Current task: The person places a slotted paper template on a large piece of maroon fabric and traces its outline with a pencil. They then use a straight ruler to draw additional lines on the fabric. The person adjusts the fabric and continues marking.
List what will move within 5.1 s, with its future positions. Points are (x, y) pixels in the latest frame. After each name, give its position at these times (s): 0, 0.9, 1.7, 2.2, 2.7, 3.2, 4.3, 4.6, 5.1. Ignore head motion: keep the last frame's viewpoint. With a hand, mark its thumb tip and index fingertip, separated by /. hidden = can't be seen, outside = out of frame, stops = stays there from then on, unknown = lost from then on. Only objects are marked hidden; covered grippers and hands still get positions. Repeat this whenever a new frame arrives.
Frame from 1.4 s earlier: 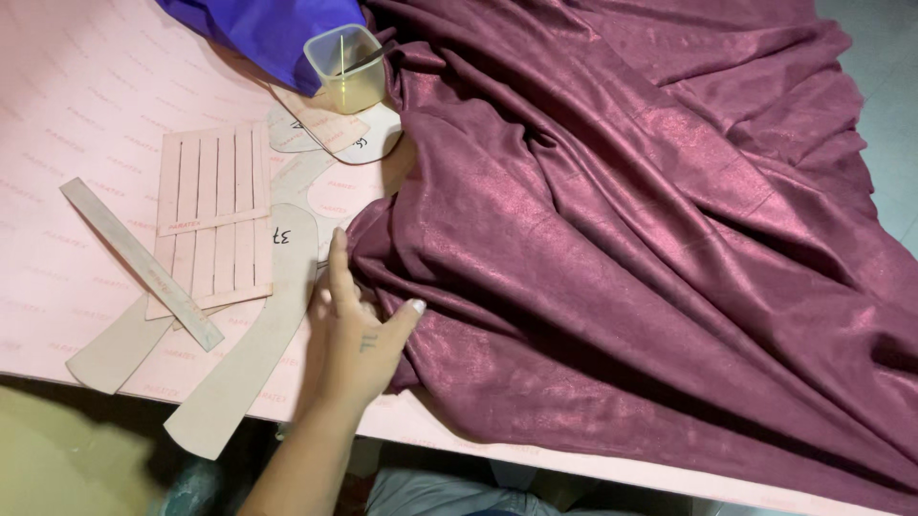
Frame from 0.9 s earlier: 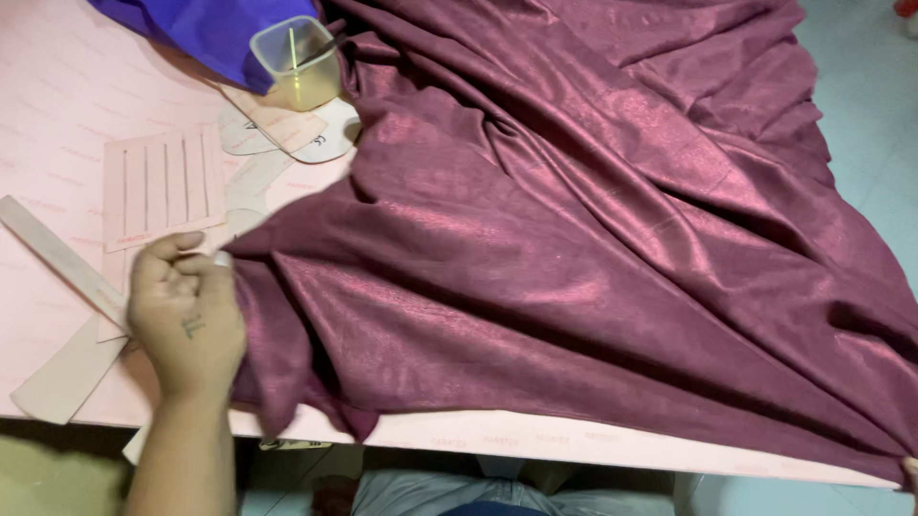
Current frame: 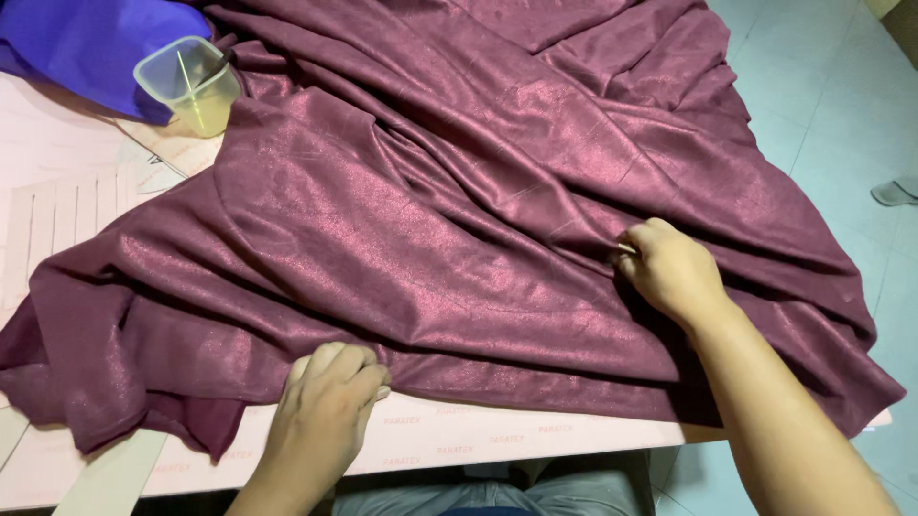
large maroon fabric: (480, 222) (473, 227) (490, 216) (485, 229) (484, 233) (479, 231) (498, 217) (493, 225) (498, 231)
thin yellow marking pencil: (625, 248) (792, 299) (889, 328) outside (840, 316) (751, 299) (705, 240) (745, 277) (814, 340)
left hand: (386, 394)/(382, 384) (427, 255)/(431, 216) (431, 400)/(428, 328) (346, 440)/(339, 420) (499, 402)/(498, 348) (470, 396)/(463, 328) (457, 438)/(459, 355) (404, 406)/(401, 329) (405, 391)/(391, 319)
right hand: (622, 252)/(633, 231) (772, 290)/(799, 279) (853, 315)/(860, 329) (913, 312)/outside (572, 371)/(573, 335) (729, 300)/(748, 296) (686, 237)/(705, 231) (741, 400)/(749, 367) (761, 429)/(768, 409)

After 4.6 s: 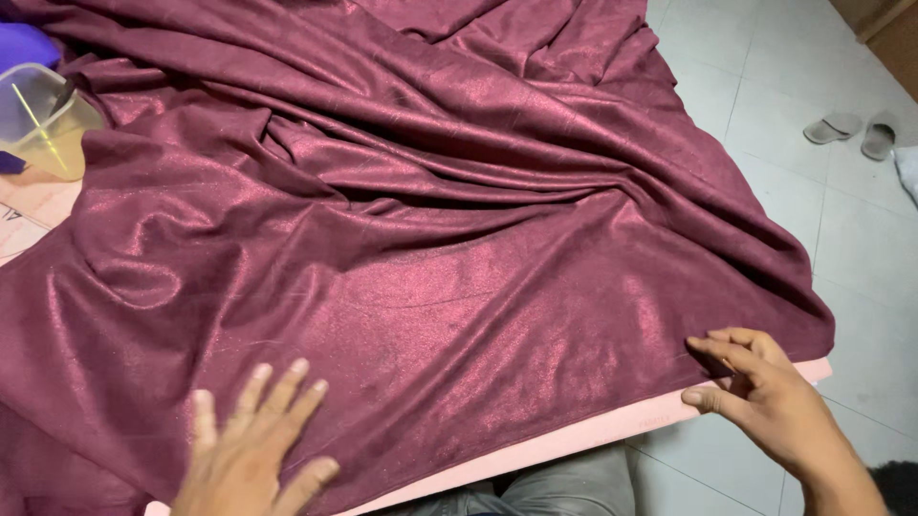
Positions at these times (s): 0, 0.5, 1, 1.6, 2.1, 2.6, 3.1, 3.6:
large maroon fabric: (402, 244) (403, 253) (402, 254) (408, 254) (410, 266) (412, 233) (365, 234) (365, 234)
thin yellow marking pencil: (679, 258) (753, 312) (825, 366) (915, 349) (750, 283) (612, 227) (529, 350) (579, 333)
left hand: (331, 458)/(317, 373) (326, 445)/(300, 366) outside/(350, 482) (281, 513)/(263, 507) (378, 425)/(380, 379) (404, 327)/(380, 259) (374, 431)/(356, 364) outside
right hand: (688, 384)/(694, 347) (709, 414)/(715, 391) (788, 353)/(832, 357) (855, 327)/(855, 334) (670, 304)/(676, 285) (598, 232)/(602, 214) (511, 353)/(515, 313) (556, 320)/(559, 309)

